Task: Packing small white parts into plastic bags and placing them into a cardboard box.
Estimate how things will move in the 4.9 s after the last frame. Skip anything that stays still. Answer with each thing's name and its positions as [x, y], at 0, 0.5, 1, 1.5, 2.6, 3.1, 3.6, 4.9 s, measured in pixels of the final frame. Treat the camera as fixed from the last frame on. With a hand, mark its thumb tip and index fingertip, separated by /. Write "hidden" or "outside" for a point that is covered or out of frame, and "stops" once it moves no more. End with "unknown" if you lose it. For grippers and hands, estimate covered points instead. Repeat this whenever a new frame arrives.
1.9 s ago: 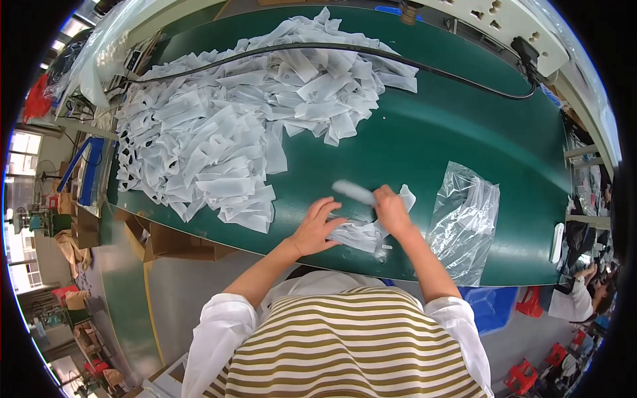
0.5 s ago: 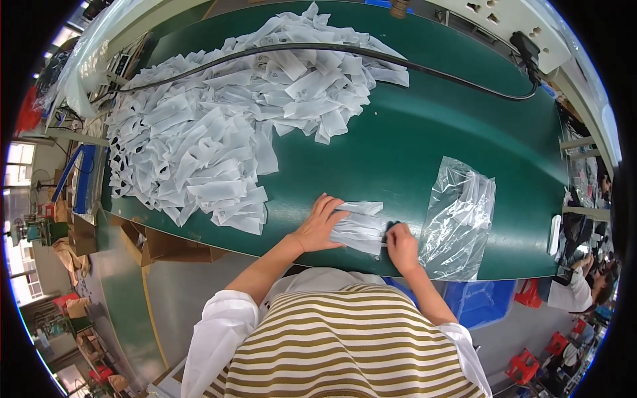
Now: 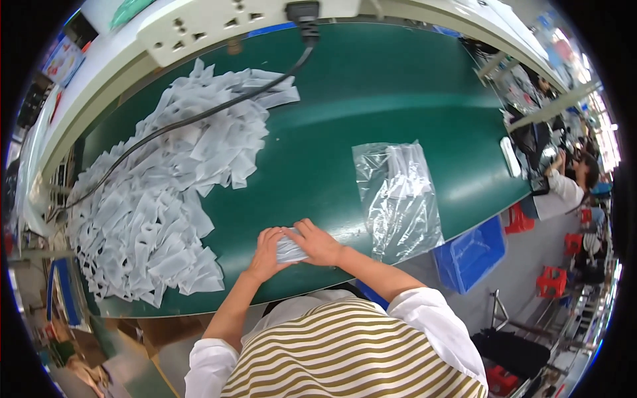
clear plastic bag: [397, 199] [397, 199] [395, 190] [380, 197] [379, 184] stops
bundle of white wrapped parts: [291, 247] [429, 278] [400, 226] [357, 178] hidden hidden hidden hidden
bundle of white wrapped parts: hidden hidden hidden hidden [240, 150] [264, 180] [282, 244] [270, 251]
left hand: [293, 262]/[284, 232] [388, 262]/[387, 249] [383, 249]/[383, 247] [387, 268]/[389, 264] [305, 250]/[304, 246] [291, 255]/[285, 248] [280, 250]/[268, 236] [261, 261]/[259, 255]
right hand: [297, 261]/[285, 227] [415, 300]/[430, 276] [395, 247]/[404, 229] [345, 195]/[376, 182] [234, 164]/[234, 141] [278, 208]/[267, 192] [288, 240]/[293, 233] [288, 238]/[276, 230]

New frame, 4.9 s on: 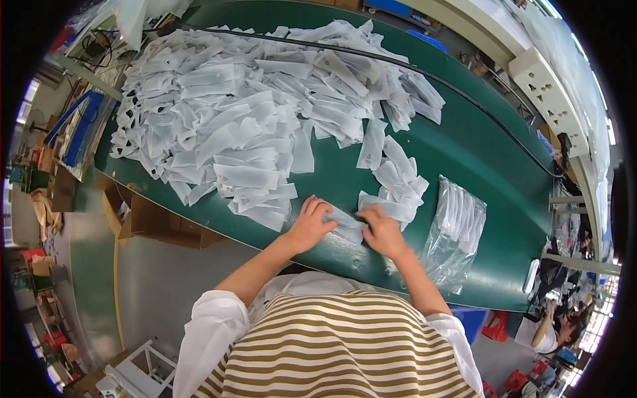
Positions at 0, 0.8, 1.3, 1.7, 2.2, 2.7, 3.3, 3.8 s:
bundle of white wrapped parts: [344, 227] [354, 249] [361, 259] [362, 253] [364, 255] [363, 250] [352, 238] [434, 315]
white wrapped part: hidden [400, 191] [400, 191] [400, 191] [372, 212] hidden hidden hidden
left hand: [328, 228]/[332, 223] [333, 247]/[352, 237] [334, 259]/[355, 245] [337, 255]/[356, 242] [344, 250]/[358, 231] [345, 252]/[358, 232] [336, 246]/[349, 222] [416, 302]/[435, 272]
right hand: [368, 227]/[364, 214] [367, 243]/[368, 240] [384, 234]/[387, 228] [387, 233]/[388, 223] [380, 229]/[381, 215] [371, 233]/[373, 214] [346, 251]/[355, 218] [406, 322]/[435, 313]

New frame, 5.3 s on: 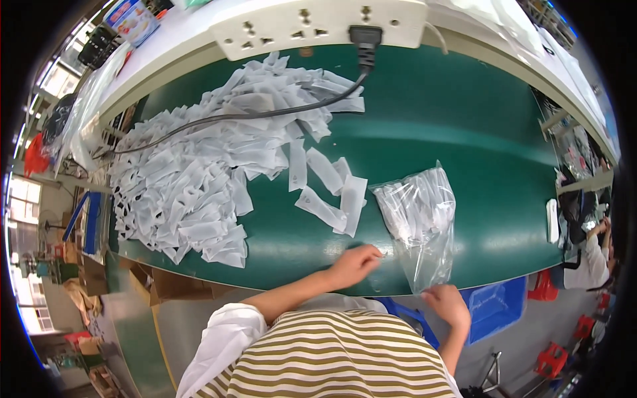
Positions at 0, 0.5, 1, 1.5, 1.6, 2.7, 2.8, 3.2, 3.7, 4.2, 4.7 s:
white wrapped part: [321, 208] [312, 206] [329, 247] [335, 263] [334, 261] hidden hidden hidden hidden hidden hidden
white wrapped part: [352, 205] [352, 205] [353, 215] [334, 231] [333, 243] hidden hidden hidden hidden hidden hidden
white wrapped part: [324, 170] [324, 170] [324, 170] [324, 170] [324, 170] [319, 246] hidden hidden hidden hidden hidden
white wrapped part: [342, 169] [342, 169] [342, 169] [342, 169] [342, 169] [342, 169] [341, 188] [324, 220] hidden hidden hidden
white wrapped part: hidden hidden hidden hidden hidden hidden hidden hidden hidden [312, 121] [334, 194]
left hand: [377, 264]/[378, 257] [313, 241]/[307, 229] [321, 264]/[318, 252] [321, 266]/[319, 256] [317, 258]/[317, 248] [312, 264]/[316, 249] [315, 265]/[320, 250] [318, 265]/[322, 244] [319, 271]/[323, 251] [324, 274]/[325, 253] [323, 269]/[325, 247]
right hand: [429, 291]/[433, 289] [333, 222]/[336, 215] [364, 192]/[361, 190] [351, 243]/[357, 245] [348, 247]/[355, 248] [348, 239]/[345, 230] [357, 216]/[358, 207] [357, 233]/[357, 224] [325, 166]/[316, 156] [306, 129]/[318, 125] [338, 177]/[339, 168]

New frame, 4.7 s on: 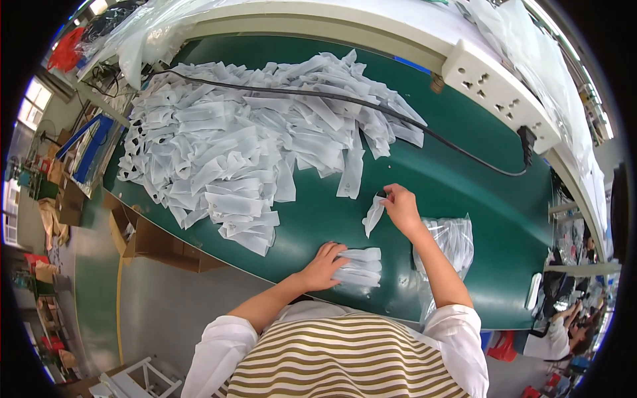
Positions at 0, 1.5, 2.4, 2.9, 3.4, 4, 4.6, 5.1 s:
clear plastic bag: [450, 254] [450, 254] [450, 254] [451, 263] [451, 266] [438, 254] [432, 248] [424, 247]
bundle of white wrapped parts: [359, 268] [346, 276] [409, 347] [422, 316] [425, 290] [423, 254] [416, 244] [402, 242]
left hand: [338, 280]/[348, 261] [330, 288]/[346, 263] [413, 336]/[427, 311] [436, 308]/[435, 306] [434, 313]/[433, 311] [428, 317]/[426, 315] [421, 314]/[420, 310] [417, 313]/[416, 309]
right hand: [383, 200]/[386, 192] [349, 290]/[364, 258] [402, 366]/[417, 344] [418, 325]/[421, 307] [419, 304]/[428, 297] [413, 266]/[426, 263] [401, 253]/[429, 246] [402, 260]/[408, 258]

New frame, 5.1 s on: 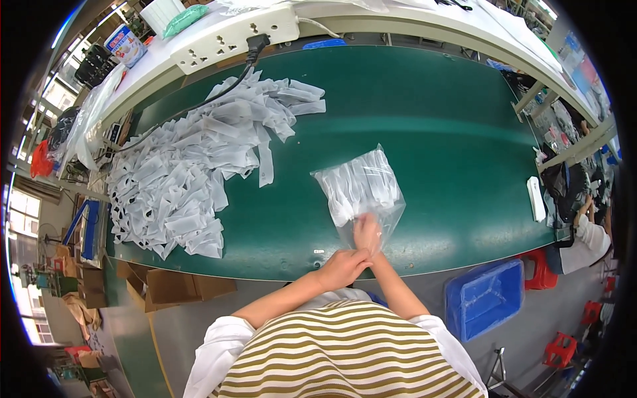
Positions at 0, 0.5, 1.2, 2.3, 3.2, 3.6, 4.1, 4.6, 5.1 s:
clear plastic bag: [360, 197] [355, 196] [353, 193] [358, 197] [354, 190] [353, 192] [376, 193] [382, 204] [382, 204]
left hand: [369, 264]/[365, 260] [364, 262]/[360, 258] [357, 265]/[358, 259] [363, 198]/[368, 173] [378, 239]/[385, 233] [383, 239]/[390, 233] [389, 252]/[396, 243] [271, 263]/[273, 257] [195, 245]/[177, 229]
right hand: [351, 219]/[360, 216] [342, 215]/[349, 218] [352, 200]/[357, 201] [374, 191]/[377, 186] [372, 201]/[386, 180] [342, 224]/[342, 216] [367, 217]/[374, 216] [364, 258]/[372, 258] [212, 249]/[194, 227]

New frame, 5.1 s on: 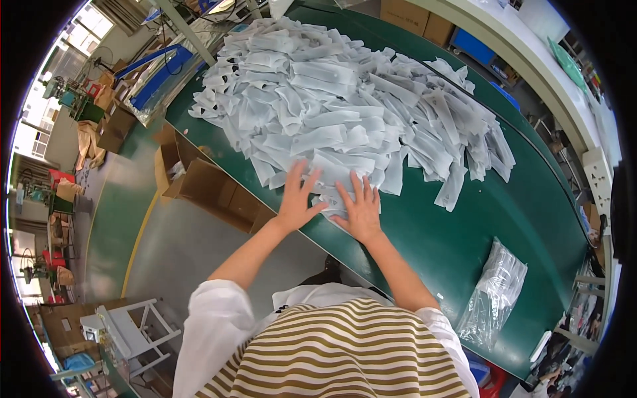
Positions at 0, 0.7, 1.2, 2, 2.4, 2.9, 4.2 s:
white wrapped part: hidden [404, 211] [404, 211] [404, 211] [403, 222] [394, 251] hidden
left hand: [325, 202]/[320, 172] [385, 203]/[384, 178] [383, 259]/[396, 240] [380, 264]/[387, 258] [376, 272]/[387, 261] [373, 271]/[386, 257] [375, 279]/[389, 252]
right hand: [338, 217]/[340, 183] [397, 235]/[410, 212] [403, 253]/[401, 256] [404, 254]/[403, 251] [421, 225]/[423, 214] [403, 221]/[406, 213] [413, 237]/[416, 234]

